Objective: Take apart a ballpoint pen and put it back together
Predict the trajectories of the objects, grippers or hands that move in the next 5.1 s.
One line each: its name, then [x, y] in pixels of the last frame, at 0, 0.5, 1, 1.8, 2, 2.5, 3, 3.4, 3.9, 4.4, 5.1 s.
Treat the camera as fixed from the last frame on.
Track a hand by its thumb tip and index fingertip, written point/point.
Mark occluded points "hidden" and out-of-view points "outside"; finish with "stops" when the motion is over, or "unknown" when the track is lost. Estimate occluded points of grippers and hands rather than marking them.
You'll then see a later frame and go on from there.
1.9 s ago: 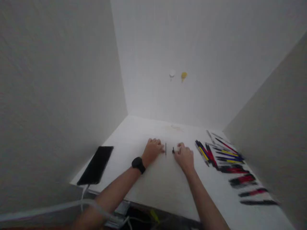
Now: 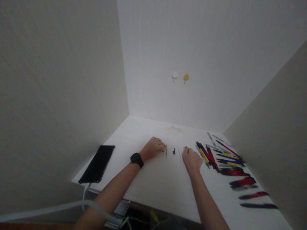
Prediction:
white pen barrel: [178, 151] [179, 151] [180, 145] [178, 146] [178, 145] [177, 145] [176, 145] [180, 144] [178, 144] [176, 144] [173, 147]
left hand: [165, 151]/[167, 150] [165, 151]/[165, 153] [164, 143]/[165, 143] [162, 140]/[162, 141] [162, 141]/[164, 140] [160, 140]/[161, 141] [162, 142]/[162, 142] [160, 139]/[160, 139] [161, 139]/[160, 140] [161, 140]/[163, 140] [166, 142]/[165, 143]
right hand: [186, 147]/[187, 153] [181, 149]/[182, 151] [184, 145]/[184, 146] [181, 145]/[181, 146] [180, 145]/[180, 144] [180, 146]/[179, 145] [179, 146]/[178, 145] [182, 145]/[182, 145] [181, 145]/[180, 145] [179, 146]/[178, 145] [174, 148]/[173, 147]

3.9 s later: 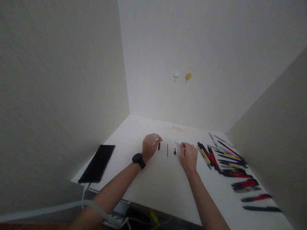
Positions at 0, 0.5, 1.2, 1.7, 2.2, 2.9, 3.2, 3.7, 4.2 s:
white pen barrel: [179, 144] [177, 145] [174, 147] [173, 148] [180, 147] [181, 145] [177, 146] [173, 147] [180, 145]
thin pen ink refill: [167, 150] [167, 150] [167, 150] [167, 150] [169, 148] [170, 145] [162, 140] [163, 141] [181, 138]
left hand: [162, 139]/[161, 140] [161, 140]/[163, 140] [166, 143]/[165, 143] [169, 145]/[169, 146] [172, 153]/[172, 149] [164, 150]/[167, 148] [163, 142]/[164, 143] [164, 142]/[164, 142] [169, 146]/[169, 145]
right hand: [182, 146]/[181, 145] [180, 146]/[179, 146] [175, 148]/[173, 147] [174, 149]/[172, 148] [182, 146]/[181, 145] [183, 145]/[182, 145] [179, 147]/[177, 146] [175, 149]/[173, 148] [181, 146]/[179, 146]

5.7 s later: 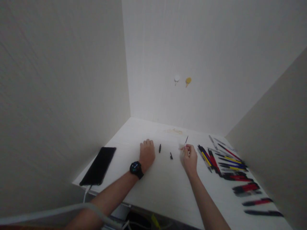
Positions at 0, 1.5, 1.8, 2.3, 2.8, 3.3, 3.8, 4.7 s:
white pen barrel: [184, 148] [176, 149] [176, 150] [175, 150] [177, 148] [182, 147] stops
thin pen ink refill: [187, 140] [169, 146] [169, 147] [169, 147] [173, 143] [179, 141] stops
small pen spring: hidden [164, 143] [165, 145] [166, 145] [172, 142] [178, 139] stops
left hand: [153, 145]/[152, 146] [163, 143]/[164, 144] [164, 145]/[166, 146] [165, 145]/[165, 147] [168, 149]/[166, 140] [171, 161]/[175, 162] [171, 158]/[175, 161] [160, 146]/[159, 146]
right hand: [185, 147]/[185, 147] [178, 149]/[177, 149] [177, 150]/[176, 149] [176, 150]/[176, 150] [179, 150]/[177, 149] [183, 148]/[182, 147] stops

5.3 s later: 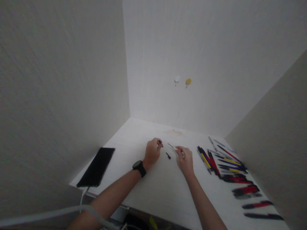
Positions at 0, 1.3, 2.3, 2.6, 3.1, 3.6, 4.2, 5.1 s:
black pen grip section: [161, 144] [166, 147] [167, 149] [167, 149] [166, 148] [166, 147] stops
left hand: [162, 144]/[161, 144] [166, 147]/[165, 146] [169, 150]/[168, 150] [169, 150]/[167, 149] [168, 149]/[166, 148] [168, 148]/[166, 147] stops
right hand: [177, 150]/[176, 149] [173, 152]/[173, 151] [173, 153]/[173, 154] [175, 152]/[172, 152] [175, 153]/[172, 152] [173, 153]/[172, 151] stops

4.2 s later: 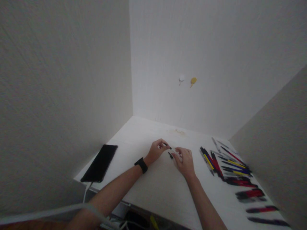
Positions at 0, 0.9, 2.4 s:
white pen barrel: [175, 151] [174, 151] [167, 145]
black pen grip section: [168, 146] [167, 146] [158, 138]
black pen clicker cap with clip: [171, 156] [171, 156] [175, 148]
left hand: [170, 147]/[168, 146] [170, 146]/[168, 146] [159, 137]/[158, 140]

